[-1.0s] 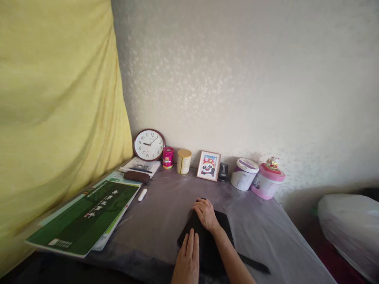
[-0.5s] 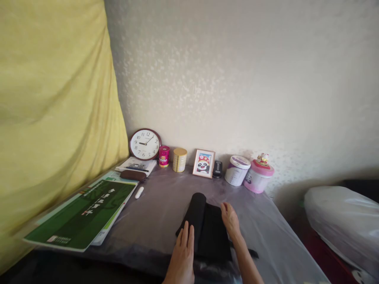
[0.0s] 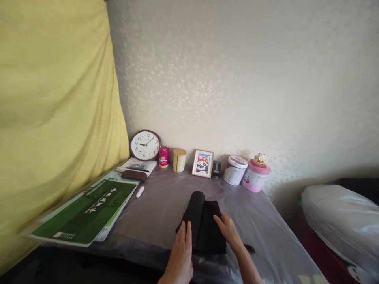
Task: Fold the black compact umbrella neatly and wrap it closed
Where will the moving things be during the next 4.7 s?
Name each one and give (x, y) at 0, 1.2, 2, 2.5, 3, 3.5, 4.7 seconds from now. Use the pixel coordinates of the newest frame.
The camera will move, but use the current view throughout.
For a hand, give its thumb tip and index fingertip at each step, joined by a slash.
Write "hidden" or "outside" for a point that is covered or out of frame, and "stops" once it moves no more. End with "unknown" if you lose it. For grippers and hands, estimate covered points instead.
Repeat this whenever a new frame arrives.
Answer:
left hand: (181, 262)/(189, 224) (190, 254)/(191, 229) (186, 253)/(192, 224) (189, 253)/(191, 223) (183, 255)/(189, 221) (183, 256)/(188, 221) (187, 249)/(193, 227)

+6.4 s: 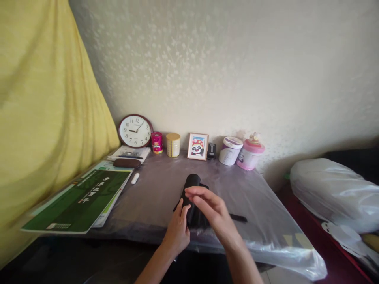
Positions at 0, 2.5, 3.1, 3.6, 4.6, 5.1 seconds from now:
left hand: (183, 229)/(189, 206) (189, 225)/(188, 204) (191, 228)/(189, 206) (190, 228)/(188, 206) (189, 226)/(192, 201) (186, 227)/(188, 202)
right hand: (190, 201)/(184, 194) (213, 200)/(210, 199) (202, 189)/(190, 184) (191, 184)/(188, 187) (185, 186)/(186, 189) (190, 183)/(186, 188)

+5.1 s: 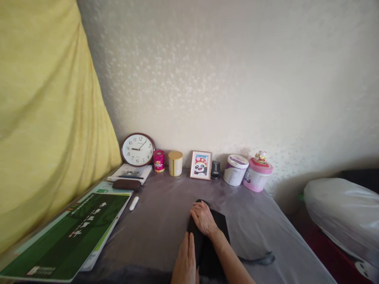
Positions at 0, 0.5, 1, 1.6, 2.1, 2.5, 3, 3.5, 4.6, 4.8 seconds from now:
left hand: (188, 270)/(190, 235) (190, 280)/(193, 236) (191, 281)/(193, 236) (190, 280)/(193, 239) (188, 274)/(186, 239) (191, 270)/(194, 239) (191, 266)/(194, 240) (192, 263)/(191, 236) (191, 273)/(191, 236) (191, 272)/(191, 236)
right hand: (192, 211)/(189, 216) (219, 206)/(217, 204) (221, 231)/(222, 227) (197, 215)/(197, 213) (190, 217)/(191, 211) (189, 220)/(187, 217) (188, 226)/(184, 230) (193, 207)/(189, 209) (219, 224)/(219, 221) (215, 221)/(214, 216)

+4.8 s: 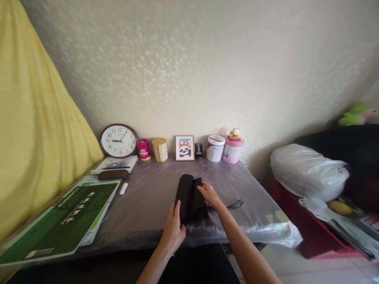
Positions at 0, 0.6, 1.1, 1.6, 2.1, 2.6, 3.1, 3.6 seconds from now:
right hand: (198, 187)/(198, 184) (182, 183)/(183, 179) (178, 187)/(180, 180) (178, 193)/(173, 192) (180, 182)/(177, 183) (202, 181)/(200, 180) (195, 187)/(197, 183) (189, 187)/(191, 183)

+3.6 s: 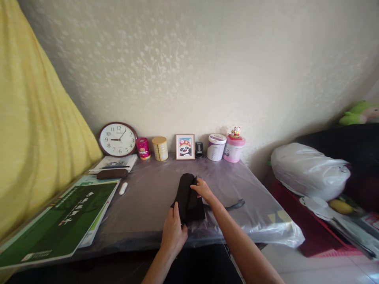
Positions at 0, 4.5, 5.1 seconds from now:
left hand: (181, 224)/(176, 203) (195, 229)/(188, 207) (192, 229)/(183, 205)
right hand: (191, 187)/(192, 183) (193, 179)/(188, 182) (191, 182)/(188, 183)

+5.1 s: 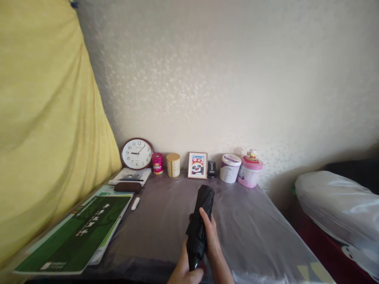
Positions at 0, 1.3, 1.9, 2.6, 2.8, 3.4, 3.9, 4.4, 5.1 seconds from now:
black compact folding umbrella: (199, 223) (199, 225) (198, 226) (196, 223) (194, 226) (194, 227) (194, 227) (192, 232) (191, 233)
left hand: (201, 270)/(192, 234) (197, 271)/(189, 231) (195, 267)/(187, 232) (194, 246)/(183, 218) (187, 249)/(184, 220) (187, 251)/(191, 226) (187, 252)/(191, 231) (182, 262)/(182, 234) (178, 265)/(185, 234)
right hand: (202, 209)/(199, 209) (199, 212)/(201, 211) (197, 214)/(199, 212) (197, 217)/(201, 213) (197, 221)/(204, 213) (201, 230)/(199, 229) (194, 223)/(192, 223) (194, 216)/(192, 215) (194, 224)/(185, 219)

